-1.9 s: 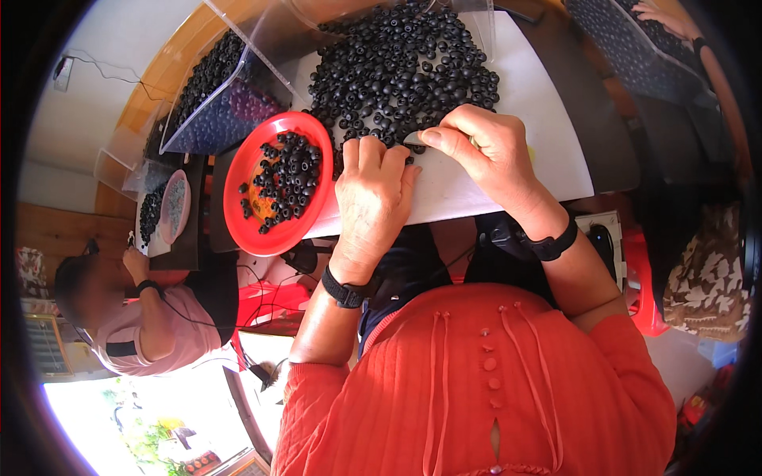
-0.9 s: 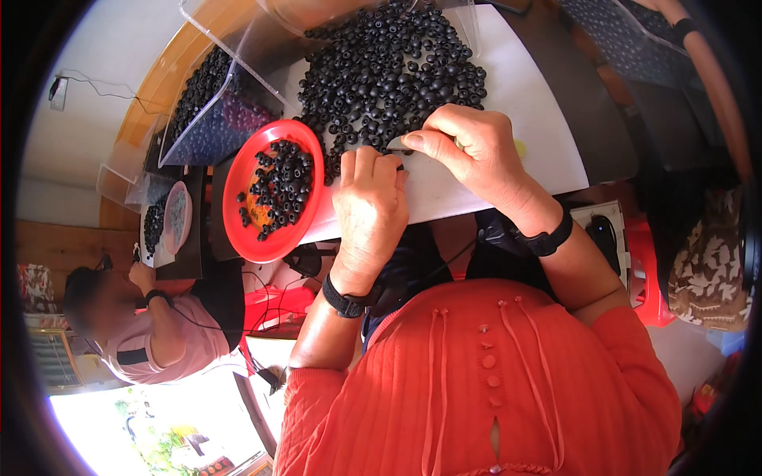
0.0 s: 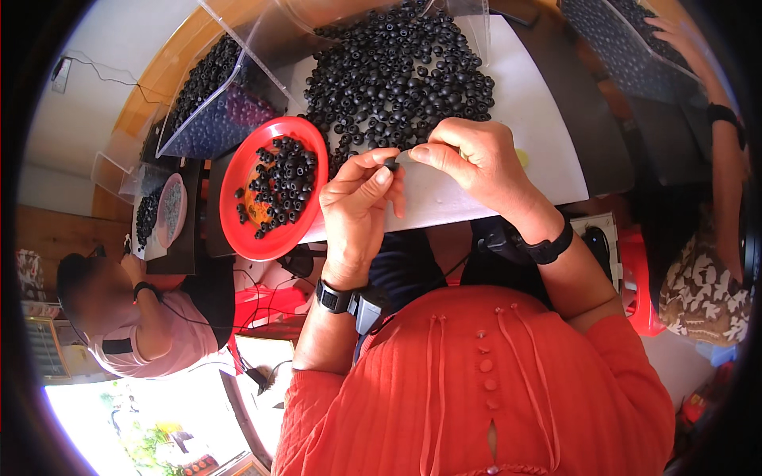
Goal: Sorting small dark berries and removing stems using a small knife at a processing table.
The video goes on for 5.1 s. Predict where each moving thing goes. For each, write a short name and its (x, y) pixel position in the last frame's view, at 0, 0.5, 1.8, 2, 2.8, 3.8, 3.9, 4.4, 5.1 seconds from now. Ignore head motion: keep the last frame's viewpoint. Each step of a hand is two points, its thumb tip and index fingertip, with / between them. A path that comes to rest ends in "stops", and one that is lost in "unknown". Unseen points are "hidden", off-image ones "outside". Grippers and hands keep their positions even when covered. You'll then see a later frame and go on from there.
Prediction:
small metal knife blade: (404, 157) (403, 156) (403, 169) (408, 151) (400, 152) (404, 159) (405, 162) (404, 164) (405, 180)
small dark berry: hidden hidden hidden hidden (379, 160) (401, 171) (399, 172) (400, 175) (396, 179)
left hand: (382, 169)/(389, 149) (384, 169)/(392, 149) (391, 174)/(400, 152) (388, 175)/(394, 151) (377, 172)/(377, 158) (397, 178)/(402, 157) (395, 175)/(401, 156) (394, 179)/(401, 158) (393, 181)/(402, 158)
right hand: (411, 154)/(449, 160) (412, 151)/(449, 158) (411, 161)/(448, 164) (416, 148)/(441, 154) (412, 146)/(444, 153) (413, 155)/(446, 162) (415, 157)/(443, 166) (414, 158)/(449, 170) (413, 173)/(449, 179)

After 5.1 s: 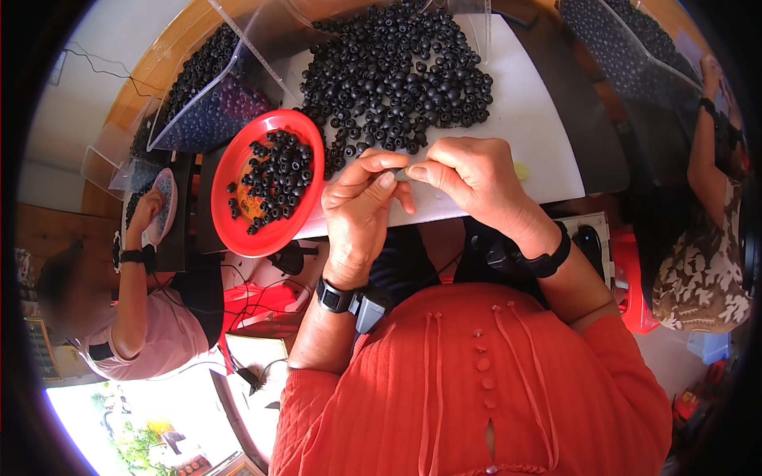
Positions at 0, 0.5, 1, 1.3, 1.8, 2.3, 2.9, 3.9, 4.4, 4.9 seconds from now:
right hand: (411, 167)/(447, 173) (423, 156)/(437, 161) (418, 160)/(440, 164) unknown

